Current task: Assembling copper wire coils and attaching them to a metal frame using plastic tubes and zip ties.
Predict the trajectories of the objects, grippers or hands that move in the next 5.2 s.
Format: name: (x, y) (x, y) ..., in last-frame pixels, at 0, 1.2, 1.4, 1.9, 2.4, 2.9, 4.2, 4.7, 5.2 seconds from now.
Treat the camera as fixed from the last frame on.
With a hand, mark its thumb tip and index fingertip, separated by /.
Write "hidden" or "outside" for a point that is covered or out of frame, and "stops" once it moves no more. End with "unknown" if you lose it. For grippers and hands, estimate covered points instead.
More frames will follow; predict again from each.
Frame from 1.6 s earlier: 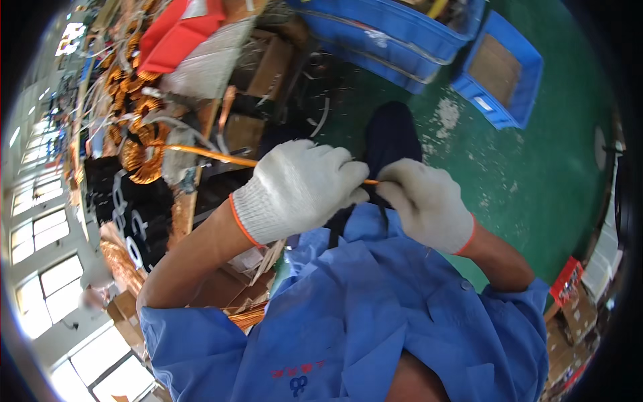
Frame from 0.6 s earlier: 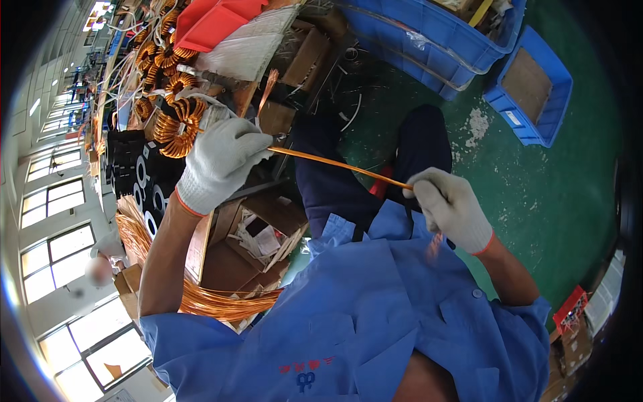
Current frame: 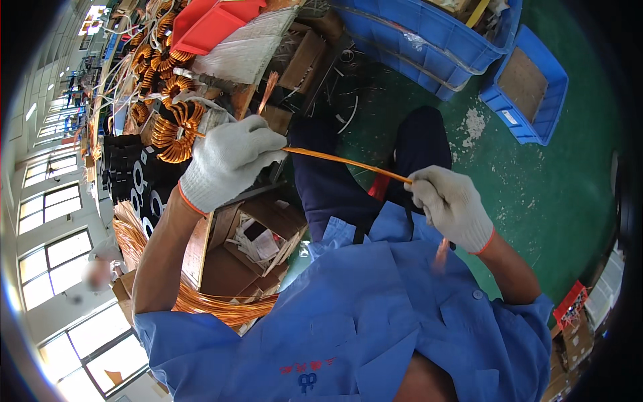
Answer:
stranded copper wire lead: (334, 158) (319, 160) (324, 173) (331, 179) (320, 139) (281, 141) (363, 168) (392, 179) (391, 185)
left hand: (274, 157)/(278, 142) (401, 195)/(388, 180) (239, 154)/(246, 138) (293, 162)/(268, 164) (252, 145)/(251, 135) (241, 140)/(239, 128) (350, 173)/(350, 159) (377, 183)/(382, 171) (390, 193)/(397, 178)
right hand: (412, 192)/(413, 189) (428, 191)/(429, 187) (423, 198)/(431, 222) (417, 168)/(426, 194) (372, 166)/(372, 126) (265, 134)/(282, 157) (378, 167)/(385, 190) (429, 194)/(425, 200) (409, 203)/(411, 204)

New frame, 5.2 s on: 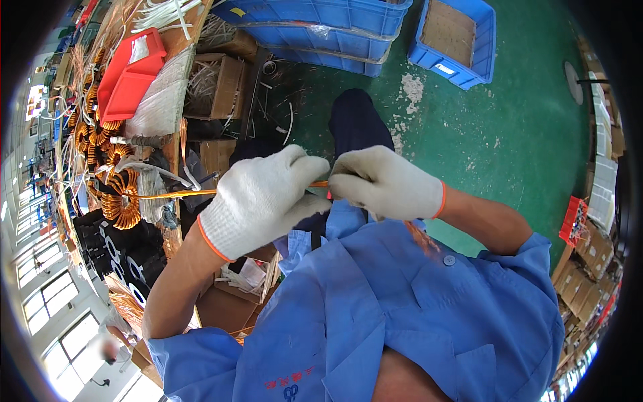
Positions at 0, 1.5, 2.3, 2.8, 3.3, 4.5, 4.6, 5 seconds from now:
stranded copper wire lead: (311, 185) (239, 186) (254, 200) (292, 209) (267, 210) (327, 210) (350, 208) (370, 206)
white plastic sleeve tube: hidden hidden hidden hidden hidden (464, 227) (485, 217) (481, 201)
left hand: (314, 193)/(315, 176) (179, 203)/(172, 199) (352, 220)/(345, 220) (382, 214)/(373, 212) (385, 203)/(377, 201) (451, 204)/(434, 217) (451, 200)/(433, 214) (452, 202)/(436, 212)
right hand: (335, 196)/(340, 195) (339, 150)/(351, 174) (370, 205)/(373, 211) (430, 208)/(429, 206) outside (457, 216)/(458, 207) (472, 207)/(474, 197) (478, 208)/(480, 193)

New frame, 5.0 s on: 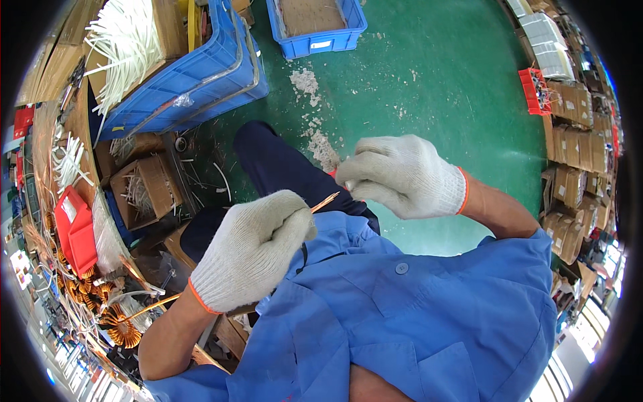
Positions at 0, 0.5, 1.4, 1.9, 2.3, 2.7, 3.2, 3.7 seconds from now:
stranded copper wire lead: (216, 276) (216, 280) (202, 287) (192, 286) (188, 288) (193, 283) stops
white plastic sleeve tube: (354, 184) (348, 194) (310, 221) (313, 156) (290, 210) stops
left hand: (302, 218)/(301, 232) (304, 220)/(303, 230) (316, 244)/(292, 196) (303, 288)/(258, 169) (236, 255)/(248, 242) (262, 230)/(270, 238) (262, 230)/(266, 242) (261, 230)/(265, 234)
right hand: (353, 195)/(348, 177) (344, 203)/(340, 189) (314, 232)/(275, 189) (296, 234)/(288, 220) (290, 221)/(282, 211) (296, 219)/(283, 204) (295, 225)/(271, 199) (291, 231)/(268, 208)

